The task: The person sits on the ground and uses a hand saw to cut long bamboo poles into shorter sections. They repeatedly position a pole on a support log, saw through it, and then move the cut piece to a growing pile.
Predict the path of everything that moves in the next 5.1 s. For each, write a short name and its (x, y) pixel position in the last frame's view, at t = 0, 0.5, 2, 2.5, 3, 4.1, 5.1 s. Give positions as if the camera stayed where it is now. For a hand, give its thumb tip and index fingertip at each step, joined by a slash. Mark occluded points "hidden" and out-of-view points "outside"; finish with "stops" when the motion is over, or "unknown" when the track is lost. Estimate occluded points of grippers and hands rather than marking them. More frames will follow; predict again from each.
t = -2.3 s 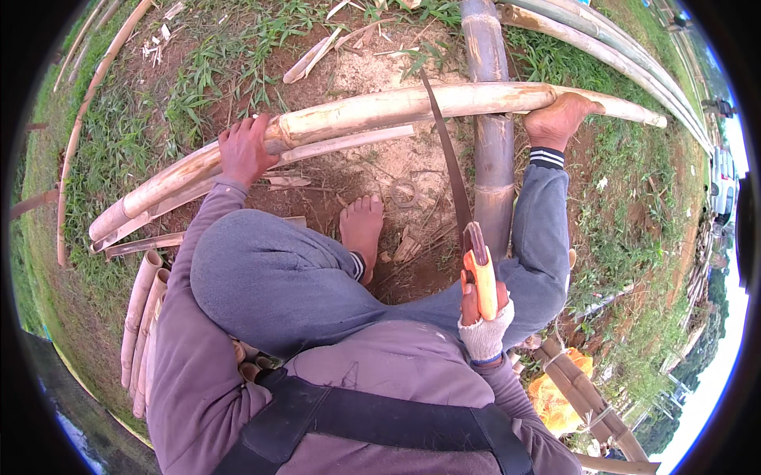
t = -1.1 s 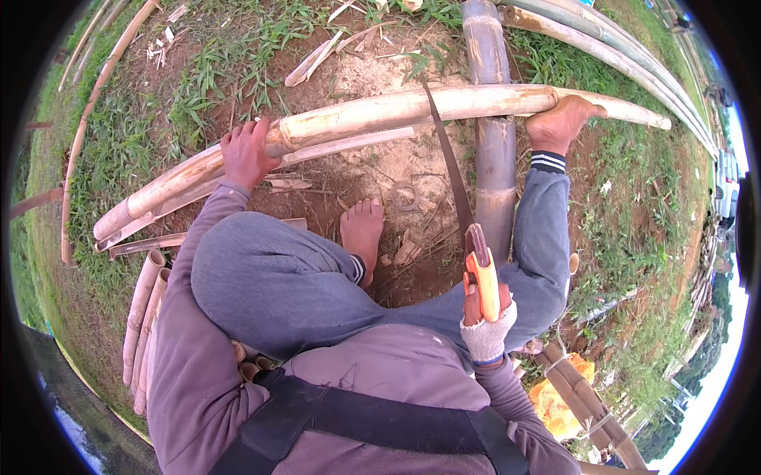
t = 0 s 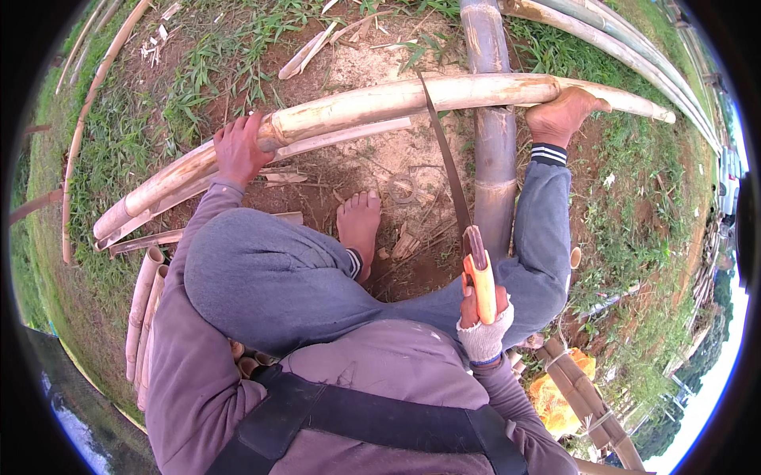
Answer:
hand saw with orange handle: (467, 228) (464, 226) (464, 172) (490, 165) (485, 96) (487, 104) (481, 89)
short bamboo section: (252, 137) (250, 137) (253, 127) (252, 90) (258, 93) (260, 92) (269, 92)
long pale bamboo pole: (545, 89) (546, 90) (553, 98) (559, 100) (559, 99) (554, 96) (560, 102)
left hand: (268, 148)/(258, 111) (269, 154)/(260, 116) (270, 139)/(263, 102) (268, 111)/(268, 68) (271, 111)/(270, 71) (265, 117)/(265, 74) (268, 118)/(268, 76)
right hand: (467, 280)/(472, 284) (464, 278)/(470, 280) (463, 228)/(472, 228) (502, 230)/(513, 205) (493, 150)/(506, 133) (480, 157)/(495, 140) (474, 139)/(486, 129)

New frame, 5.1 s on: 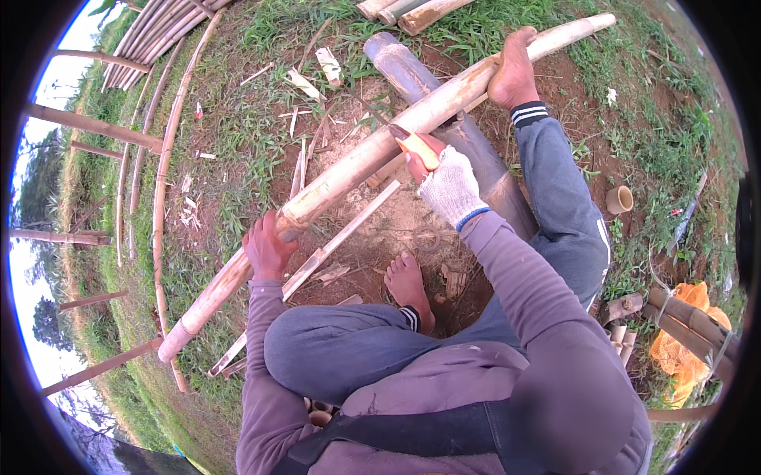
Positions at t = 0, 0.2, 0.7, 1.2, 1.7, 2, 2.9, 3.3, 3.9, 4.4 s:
hand saw with orange handle: (397, 132) (445, 199) (422, 173) (405, 148) (396, 139) (462, 224) (431, 187) (407, 158) (444, 202) (422, 192)
short bamboo section: (281, 226) (280, 233) (280, 232) (283, 230) (287, 229) (299, 239) (296, 237) (297, 235) (297, 237) (285, 250)
long pale bamboo pole: (487, 72) (475, 73) (477, 72) (483, 72) (484, 72) (472, 72) (474, 72) (477, 73) (475, 74) (451, 88)
left hand: (291, 243)/(272, 216) (290, 249)/(270, 220) (293, 247)/(272, 220) (293, 245)/(273, 219) (298, 242)/(277, 216) (309, 253)/(287, 228) (307, 254)/(284, 228) (309, 253)/(286, 226) (307, 253)/(285, 226) (298, 267)/(271, 241)
right hand: (421, 172)/(428, 156) (465, 239)/(470, 210) (448, 214)/(451, 187) (426, 187)/(432, 165) (420, 176)/(425, 154) (478, 260)/(482, 227) (455, 229)/(460, 198) (428, 195)/(436, 170) (455, 232)/(461, 202) (439, 250)/(443, 212)

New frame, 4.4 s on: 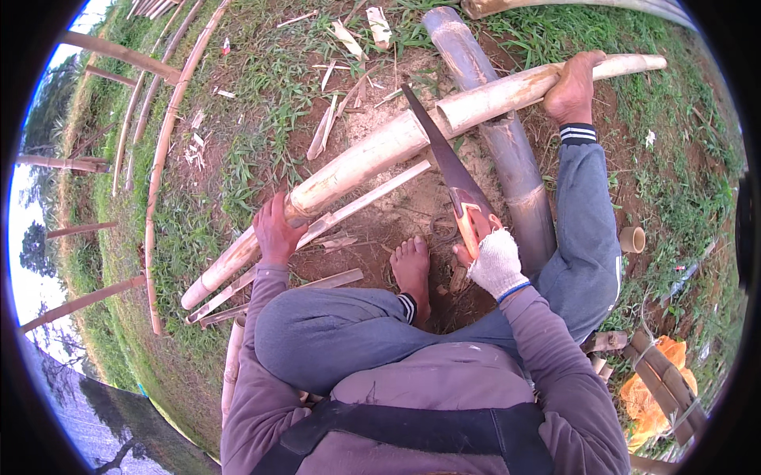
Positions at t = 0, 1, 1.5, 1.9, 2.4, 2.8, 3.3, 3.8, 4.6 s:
hand saw with orange handle: (457, 180) (360, 462) (360, 462) (360, 462) (360, 462) (360, 462) (360, 462) (360, 462) (423, 243)
short bamboo section: (295, 204) (215, 294) (275, 435) (287, 464) (283, 468) (294, 460) (314, 402) (300, 403) (247, 395)
left hand: (304, 224)/(282, 192) (229, 376)/(194, 363) outside/(259, 473) outside outside (295, 474)/outside (315, 460)/(281, 460) (308, 464)/(275, 450) (237, 455)/(236, 454)
right hand: (461, 247)/(475, 210) (248, 322)/(206, 289) (283, 446)/(242, 443) (302, 234)/(282, 193) (432, 220)/(431, 201) (358, 262)/(339, 239) (268, 420)/(225, 446) (309, 416)/(257, 407) (423, 250)/(421, 233)

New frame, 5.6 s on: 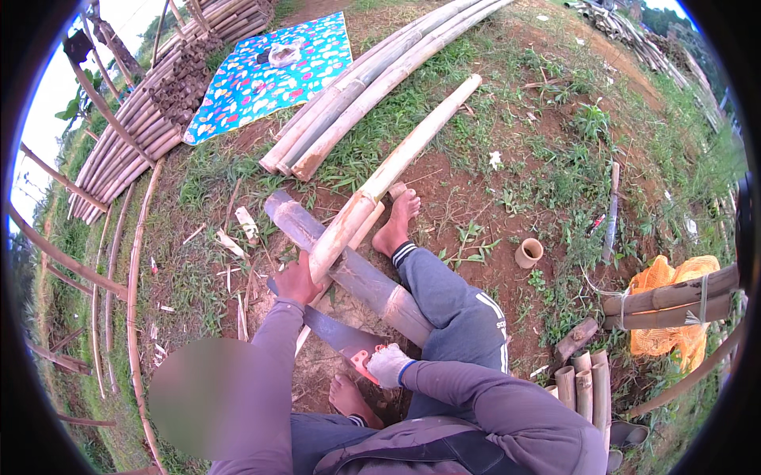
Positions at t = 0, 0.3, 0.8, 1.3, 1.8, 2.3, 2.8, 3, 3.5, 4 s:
hand saw with orange handle: (342, 338) (339, 343) (474, 283) (507, 253) (471, 257) (472, 266) (454, 267) (414, 284) stops
long pale bamboo pole: (369, 196) (346, 197) (287, 284) (311, 283) (309, 284) (265, 326) (257, 339) stops
split bamboo strip: (302, 338) (302, 338) (302, 338) (302, 338) (302, 338) (302, 338) (259, 417) (267, 413) (262, 408) (265, 403)
left hand: (323, 289)/(303, 256) (279, 293)/(262, 260) (194, 427)/(177, 404) (245, 382)/(224, 361) (292, 348)/(272, 321) (265, 380)/(241, 368) (269, 420)/(258, 411) (269, 420)/(261, 414) (273, 397)/(268, 390) (274, 390)/(271, 386)
right hand: (384, 380)/(377, 370) (387, 394)/(388, 381) (525, 339)/(523, 325) (508, 296)/(512, 293) (485, 283)/(491, 281) (486, 277)/(493, 277) (483, 269)/(490, 265) (443, 293)/(444, 277) (342, 323)/(333, 307) (356, 312)/(348, 301)

